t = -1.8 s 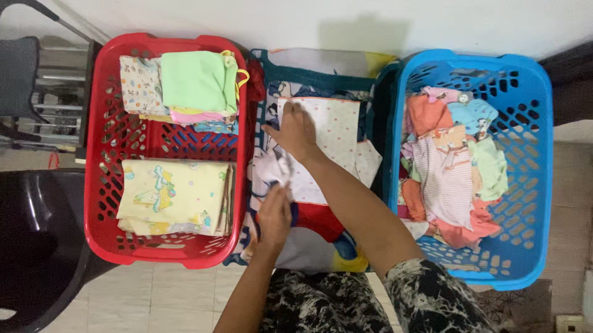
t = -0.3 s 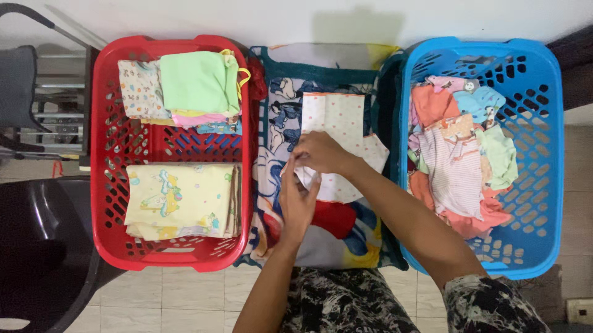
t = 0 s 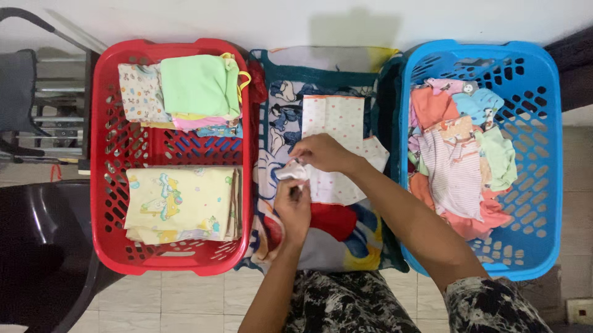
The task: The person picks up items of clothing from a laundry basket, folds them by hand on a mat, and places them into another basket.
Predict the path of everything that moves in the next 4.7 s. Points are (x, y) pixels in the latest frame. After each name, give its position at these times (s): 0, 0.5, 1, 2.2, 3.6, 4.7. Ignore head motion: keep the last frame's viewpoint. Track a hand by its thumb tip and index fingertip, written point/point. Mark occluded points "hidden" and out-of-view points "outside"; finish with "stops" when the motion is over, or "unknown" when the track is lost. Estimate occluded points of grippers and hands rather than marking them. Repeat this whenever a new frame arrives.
left hand: (309, 184)/(300, 180) (306, 181)/(270, 170) (307, 182)/(271, 167) (311, 183)/(303, 173) (349, 171)/(331, 152) (315, 180)/(302, 165)
right hand: (298, 160)/(292, 155) (302, 163)/(292, 158) (289, 158)/(285, 154) (310, 115)/(313, 114) (339, 126)/(345, 116) (340, 107)/(350, 96)

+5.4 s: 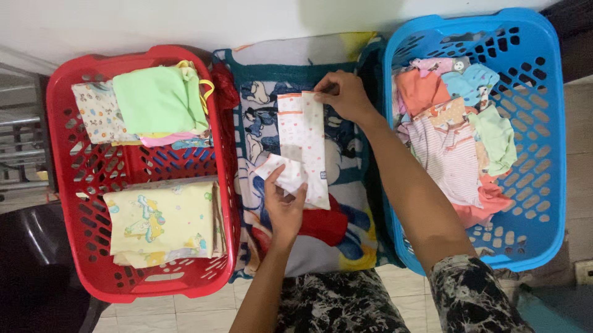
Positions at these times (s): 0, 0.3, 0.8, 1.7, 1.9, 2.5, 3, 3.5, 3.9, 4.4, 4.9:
white dotted baby shirt with orange trim: (302, 151) (304, 152) (303, 155) (306, 153) (309, 153) (306, 150) (305, 178) (315, 177) (303, 176) (245, 211) (123, 154)
left hand: (305, 186)/(284, 166) (295, 183)/(273, 162) (274, 170)/(278, 157) (309, 120)/(301, 114) (305, 143)/(292, 128) (302, 167)/(293, 149) (290, 177)/(280, 165) (317, 181)/(311, 157) (319, 194)/(293, 167) (251, 217)/(251, 202) (114, 164)/(110, 151)
right hand: (317, 98)/(320, 92) (313, 100)/(319, 89) (304, 197)/(309, 184) (322, 192)/(332, 182) (334, 158)/(343, 152) (301, 117)/(306, 106) (323, 204)/(317, 201) (331, 213)/(328, 207) (317, 183)/(329, 166) (254, 233)/(251, 227) (172, 186)/(169, 180)

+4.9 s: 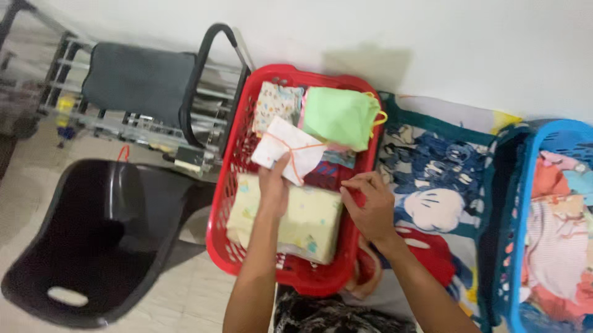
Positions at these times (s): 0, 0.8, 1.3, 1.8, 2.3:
white dotted baby shirt with orange trim: (288, 150) (286, 110) (287, 117) (287, 112) (287, 112)
left hand: (284, 156)/(277, 144) (289, 114)/(272, 86) (309, 122)/(304, 101) (300, 138)/(292, 118) outside/(556, 331)
right hand: (343, 191)/(347, 185) (307, 148)/(309, 141) (321, 115)/(332, 91) (342, 164)/(361, 139) outside

